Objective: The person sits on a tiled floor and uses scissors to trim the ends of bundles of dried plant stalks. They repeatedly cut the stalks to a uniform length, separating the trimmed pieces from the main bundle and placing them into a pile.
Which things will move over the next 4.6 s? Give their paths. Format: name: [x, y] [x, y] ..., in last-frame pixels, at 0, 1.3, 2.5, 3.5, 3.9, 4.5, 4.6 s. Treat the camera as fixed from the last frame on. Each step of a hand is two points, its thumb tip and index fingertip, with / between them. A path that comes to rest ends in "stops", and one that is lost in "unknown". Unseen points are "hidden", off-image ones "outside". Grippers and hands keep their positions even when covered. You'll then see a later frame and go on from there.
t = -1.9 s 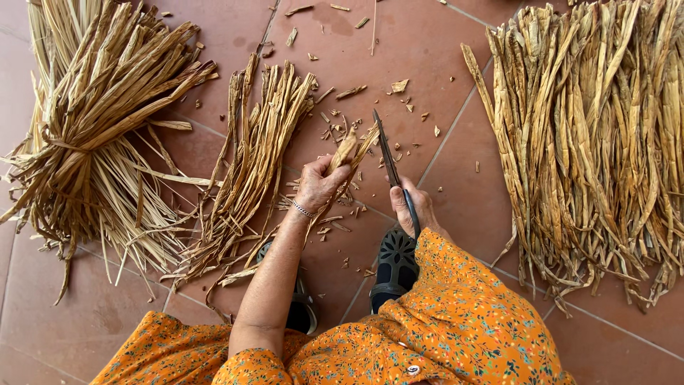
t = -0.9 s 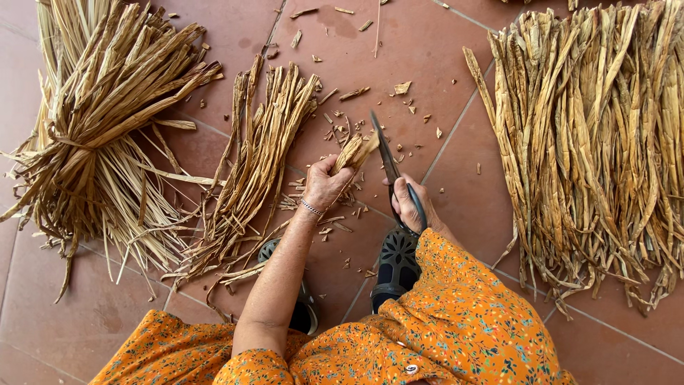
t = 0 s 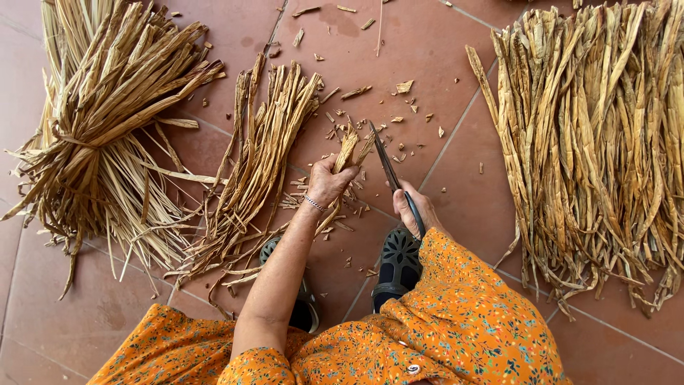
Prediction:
black metal scissors: [393, 182] [390, 170] [389, 169] [386, 170] [387, 172] [398, 169] [397, 170]
small bunch of dried stalks: [340, 169] [311, 133] [331, 169] [315, 150] [323, 165] [261, 143] [240, 130]
left hand: [357, 168]/[354, 166] [321, 123]/[313, 127] [346, 159]/[345, 161] [328, 146]/[329, 145] [338, 163]/[339, 162] [268, 126]/[276, 139] [246, 113]/[250, 118]
right hand: [396, 190]/[390, 181] [392, 179]/[383, 169] [391, 176]/[378, 174] [389, 178]/[379, 168] [388, 178]/[380, 167] [397, 172]/[388, 174] [395, 173]/[387, 175]

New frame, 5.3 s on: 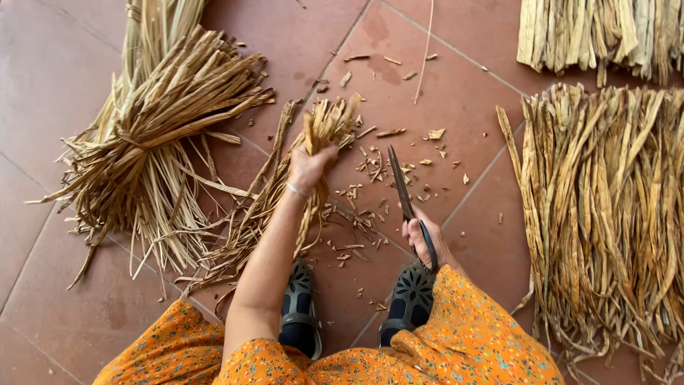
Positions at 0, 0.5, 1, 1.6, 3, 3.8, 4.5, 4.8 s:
small bunch of dried stalks: [315, 158] [357, 197] [362, 194] [274, 148] [347, 197] [310, 184] [309, 169] [337, 189]
left hand: [334, 152]/[332, 151] [374, 198]/[373, 191] [379, 192]/[381, 193] [282, 139]/[270, 133] [365, 188]/[361, 195] [327, 170]/[322, 173] [323, 160]/[324, 159] [353, 183]/[355, 178]
right hand: [412, 222]/[404, 205] [423, 221]/[413, 207] [410, 224]/[406, 218] [417, 222]/[403, 221] [404, 227]/[397, 209] [417, 214]/[402, 215] [399, 225]/[392, 211] [397, 225]/[394, 208]

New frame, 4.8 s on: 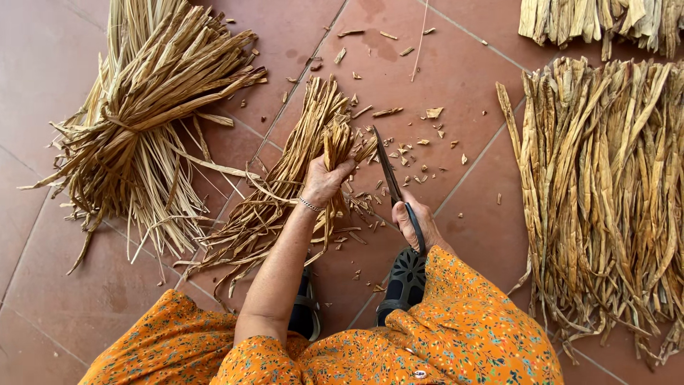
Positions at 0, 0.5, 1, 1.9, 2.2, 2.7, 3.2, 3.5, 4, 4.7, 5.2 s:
black metal scissors: [397, 194] [396, 195] [399, 196] [466, 172] [424, 179] [414, 188] [408, 181] [417, 179] [398, 195] [412, 189] [404, 189]
small bunch of dried stalks: [336, 169] [338, 173] [350, 171] [316, 168] [304, 149] [300, 148] [333, 174] [343, 177] [349, 179] [302, 143] [306, 138]
left hand: [352, 162]/[353, 157] [356, 169]/[356, 165] [369, 170]/[365, 172] [332, 163]/[330, 162] [315, 144]/[302, 138] [315, 139]/[313, 134] [348, 174]/[348, 168] [358, 178]/[356, 172] [366, 173]/[363, 173] [310, 129]/[306, 130] [310, 128]/[303, 124]
right hand: [397, 203]/[393, 186] [396, 201]/[389, 196] [413, 194]/[385, 201] [479, 168]/[444, 172] [432, 180]/[411, 182] [418, 190]/[402, 190] [413, 186]/[399, 177] [422, 185]/[407, 181] [399, 201]/[395, 191] [416, 191]/[400, 194] [405, 192]/[393, 195]

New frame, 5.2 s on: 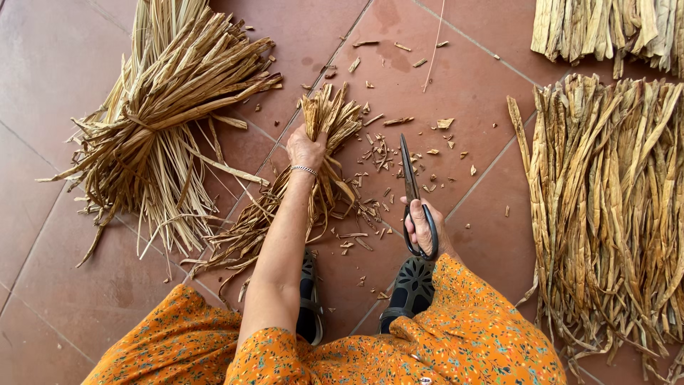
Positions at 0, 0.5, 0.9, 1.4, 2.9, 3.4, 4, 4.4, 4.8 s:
black metal scissors: [413, 198] [408, 198] [424, 189] [409, 200] [404, 201] [401, 203] [408, 203] [404, 203] [416, 198]
small bunch of dried stalks: [318, 144] [327, 162] [352, 180] [364, 181] [347, 189] [353, 191] [343, 190] stops
left hand: [323, 134]/[316, 131] [336, 154]/[339, 147] [362, 178]/[363, 169] [383, 179]/[381, 166] [364, 180]/[364, 184] [368, 184]/[368, 186] [359, 181]/[357, 186] [360, 186]/[358, 192] [355, 182]/[352, 185]
right hand: [414, 201]/[401, 203] [418, 202]/[398, 196] [432, 195]/[413, 190] [411, 205]/[400, 202] [406, 210]/[398, 203] [406, 208]/[391, 207] [417, 208]/[400, 199] [407, 213]/[402, 198] [424, 204]/[402, 205]

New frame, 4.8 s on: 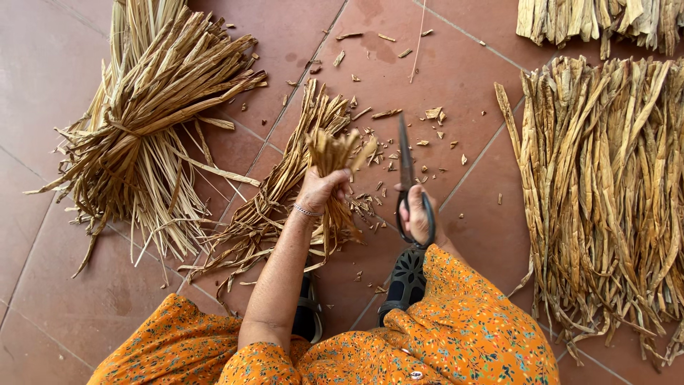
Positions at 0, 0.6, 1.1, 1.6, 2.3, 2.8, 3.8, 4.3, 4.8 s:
black metal scissors: [408, 184] [411, 186] [398, 182] [396, 184] [398, 183] [424, 165] [312, 174] [243, 286] [243, 286]
small bunch of dried stalks: [332, 181] [317, 137] [341, 171] [347, 175] [347, 179] [315, 164] [247, 137] [156, 102] [45, 91]
left hand: [347, 171]/[344, 174] [322, 129]/[316, 128] [355, 166]/[353, 165] [362, 171]/[360, 171] [360, 174]/[359, 174] [334, 161]/[330, 160] unknown
right hand: [416, 189]/[395, 192] [415, 186]/[399, 190] [400, 187]/[394, 179] [399, 189]/[390, 189] [408, 184]/[388, 182] [418, 167]/[409, 167] [323, 176]/[323, 151] [156, 172]/[146, 86] [242, 156]/[237, 131]

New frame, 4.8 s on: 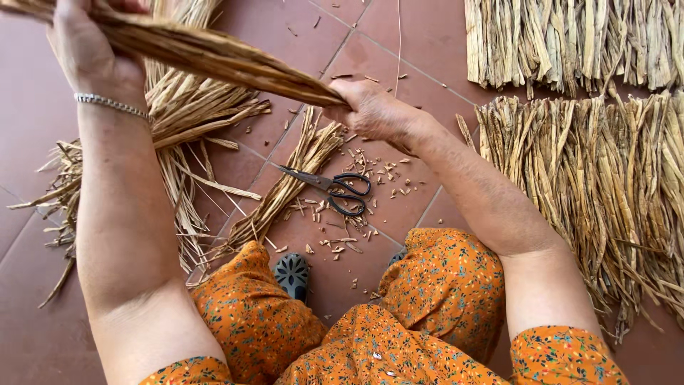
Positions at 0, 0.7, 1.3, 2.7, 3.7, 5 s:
black metal scissors: [327, 185] [327, 185] [327, 185] [363, 178] [342, 163] [347, 152]
small bunch of dried stalks: [208, 56] [325, 118] [281, 109] [228, 102] [249, 122] [266, 136]
left hand: outside [309, 133]/[285, 85] [296, 110]/[296, 99] [250, 102]/[251, 97] [257, 119]/[271, 134] [270, 132]/[280, 167]
right hand: [324, 117]/[322, 102] [337, 111]/[340, 108] [433, 42]/[433, 33] [385, 187]/[347, 175] [358, 178]/[334, 157] [367, 170]/[331, 168]

